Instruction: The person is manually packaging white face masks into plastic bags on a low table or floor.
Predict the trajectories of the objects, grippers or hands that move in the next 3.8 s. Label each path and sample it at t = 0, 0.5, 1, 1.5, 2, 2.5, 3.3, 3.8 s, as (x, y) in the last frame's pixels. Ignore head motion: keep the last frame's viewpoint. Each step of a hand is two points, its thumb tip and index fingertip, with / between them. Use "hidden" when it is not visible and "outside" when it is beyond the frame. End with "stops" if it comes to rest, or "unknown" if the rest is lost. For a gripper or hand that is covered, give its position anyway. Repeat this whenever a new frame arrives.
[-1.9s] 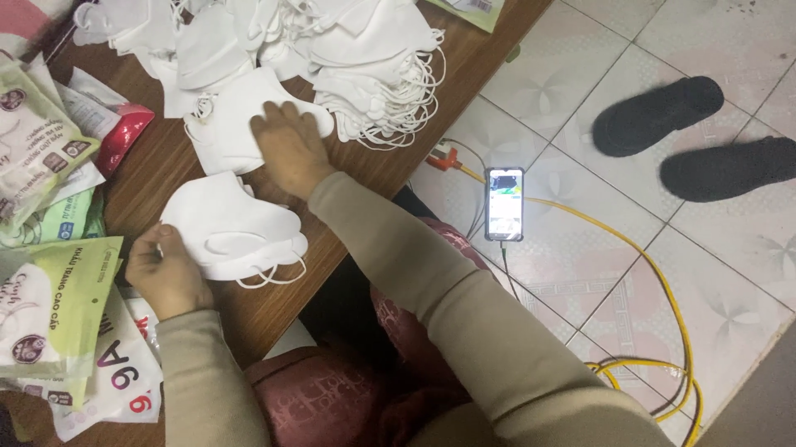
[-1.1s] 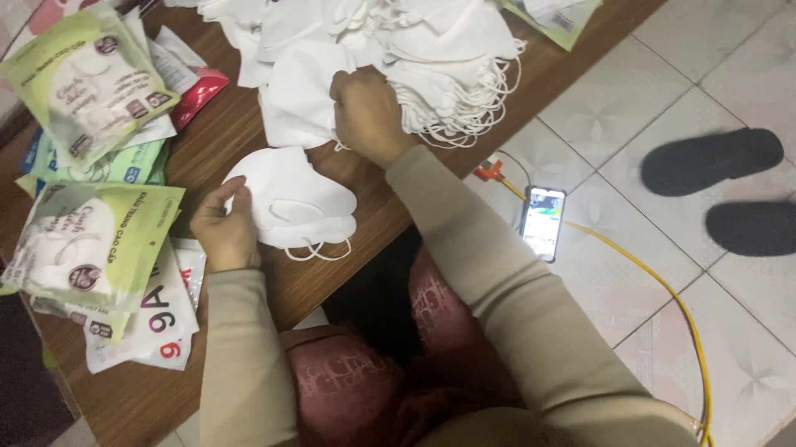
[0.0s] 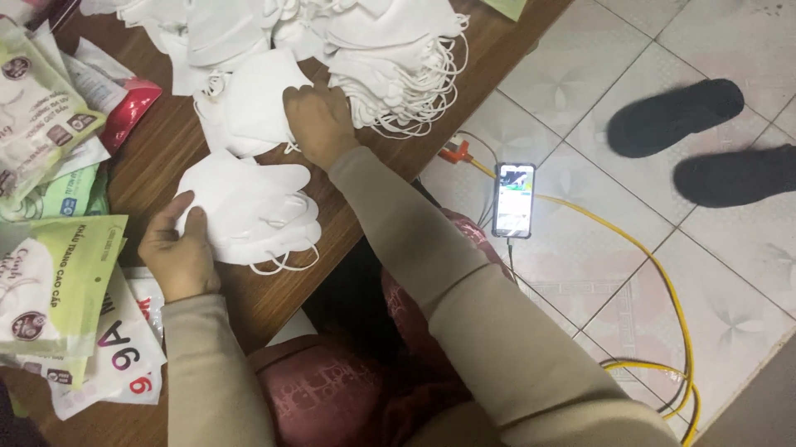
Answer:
white folded face mask: (264, 94) (267, 95) (264, 97) (256, 102) (226, 179) (249, 200) hidden hidden
white folded face mask: hidden hidden hidden hidden (261, 95) (256, 101) (233, 182) (249, 205)
left hand: (198, 211)/(188, 195) (201, 212)/(193, 197) (202, 213)/(194, 198) (205, 213)/(196, 198) (124, 191)/(181, 194) (193, 208)/(188, 202) (157, 208)/(159, 194) (203, 215)/(193, 205)
right hand: (316, 118)/(299, 116) (311, 126)/(291, 110) (318, 122)/(297, 71) (282, 96)/(276, 84) (259, 145)/(252, 148) (291, 116)/(292, 72) (256, 167)/(258, 158) (274, 125)/(280, 99)

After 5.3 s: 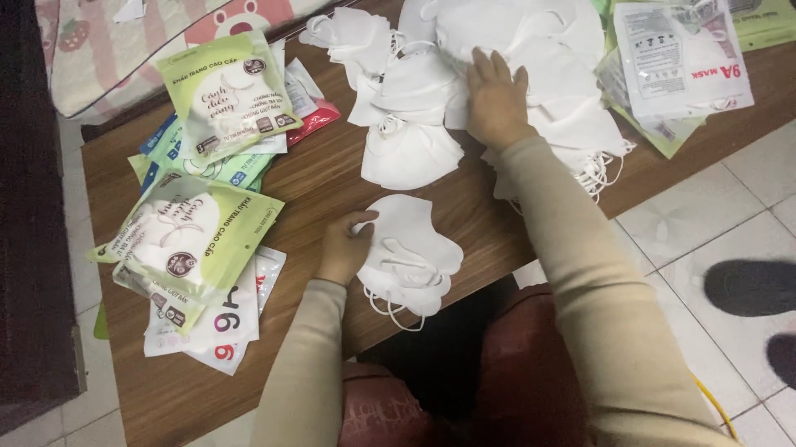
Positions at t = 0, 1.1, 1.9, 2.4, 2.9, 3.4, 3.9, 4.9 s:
stack of white face masks: (405, 255) (412, 254) (392, 250) (391, 250) (391, 252) (391, 264) (384, 243) (385, 245)
small bunch of white face masks: (479, 87) (450, 179) (441, 149) (434, 180) (439, 184) (442, 175) (441, 180) (385, 212)
left hand: (369, 226)/(377, 215) (370, 226)/(378, 213) (354, 218)/(359, 210) (354, 217)/(353, 210) (352, 223)/(358, 210) (356, 197)/(363, 209) (347, 214)/(341, 203) (346, 209)/(343, 215)
right hand: (479, 103)/(471, 66) (472, 173)/(482, 143) (422, 180)/(423, 166) (437, 172)/(439, 151) (461, 162)/(466, 146) (385, 217)/(381, 210) (448, 176)/(458, 144) (413, 185)/(413, 182)

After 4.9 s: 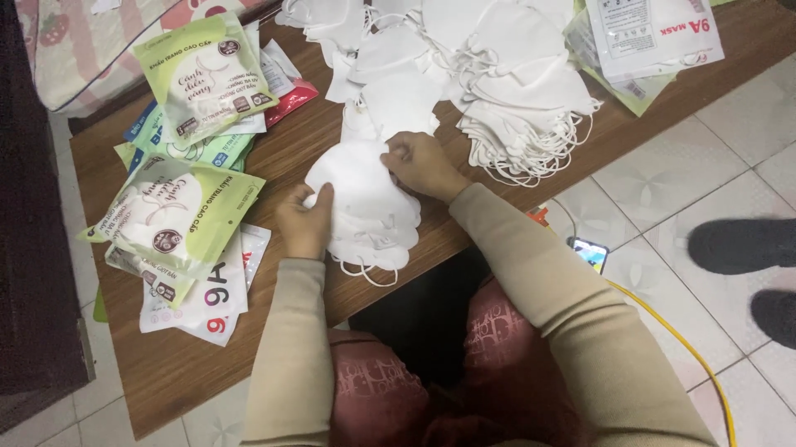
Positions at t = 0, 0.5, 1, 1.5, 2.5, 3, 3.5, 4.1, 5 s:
stack of white face masks: (366, 219) (365, 213) (371, 220) (315, 193) (322, 192) (322, 183) (328, 183) (339, 192) (339, 201)
white folded face mask: (398, 99) (403, 113) (374, 134) hidden hidden hidden hidden hidden hidden
left hand: (326, 185)/(323, 191) (330, 191)/(316, 170) (315, 175)/(331, 186) (287, 191)/(281, 201) (284, 181)/(289, 181) (278, 181)/(295, 168) (298, 178)/(307, 167) (315, 174)/(315, 175) (355, 196)/(328, 181)
right hand: (388, 157)/(387, 154) (421, 114)/(456, 78) (397, 118)/(401, 111) (383, 176)/(353, 129) (355, 206)/(342, 174) (340, 209)/(348, 176) (340, 220)/(347, 154) (348, 197)/(352, 169) (356, 206)/(348, 181)

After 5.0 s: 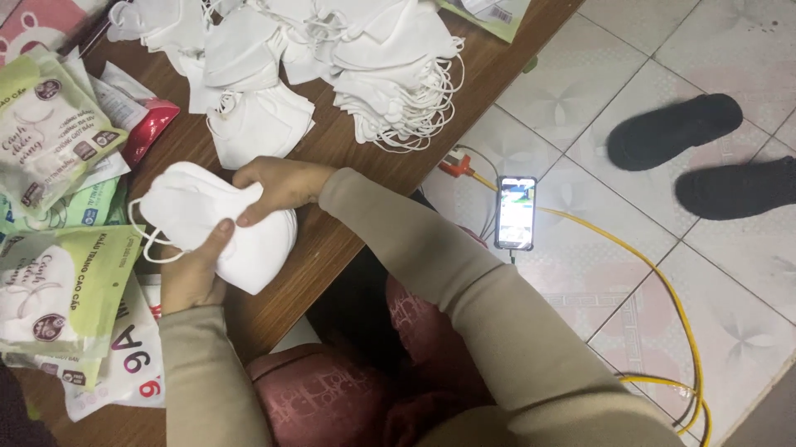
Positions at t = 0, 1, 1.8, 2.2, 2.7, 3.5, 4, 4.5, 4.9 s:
stack of white face masks: (219, 223) (144, 214) (142, 215) (146, 216) (143, 216) (146, 216) (142, 216) (149, 213) (153, 212)
left hand: (232, 214)/(203, 204) (139, 217)/(154, 187) (135, 219)/(147, 190) (137, 219)/(150, 188) (136, 219)/(152, 186) (135, 209)/(156, 188) (132, 208)/(153, 186) (143, 216)/(156, 187) (147, 216)/(156, 191)
right hand: (235, 225)/(225, 198) (201, 183)/(193, 179) (209, 195)/(195, 180) (206, 190)/(185, 146) (202, 189)/(196, 182) (195, 179)/(186, 173) (211, 219)/(189, 179) (208, 187)/(196, 174) (205, 172)/(191, 171)

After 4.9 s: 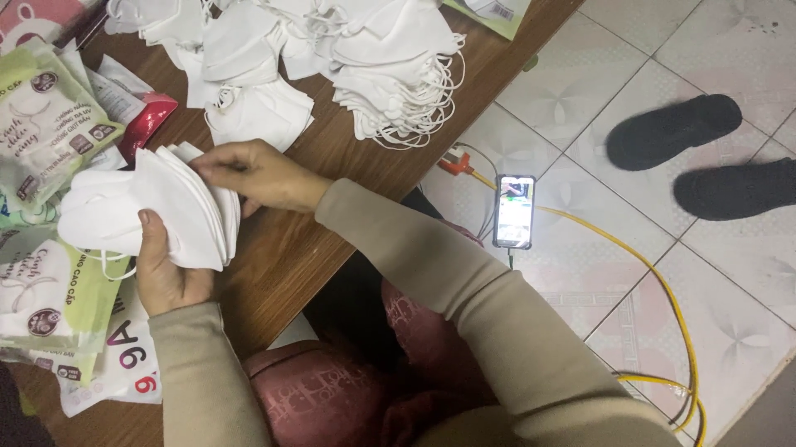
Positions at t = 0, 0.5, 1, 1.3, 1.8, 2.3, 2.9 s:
right hand: (205, 170)/(190, 168) (203, 171)/(187, 161) (196, 171)/(187, 164) (199, 174)/(189, 165) (193, 177)/(175, 156) stops

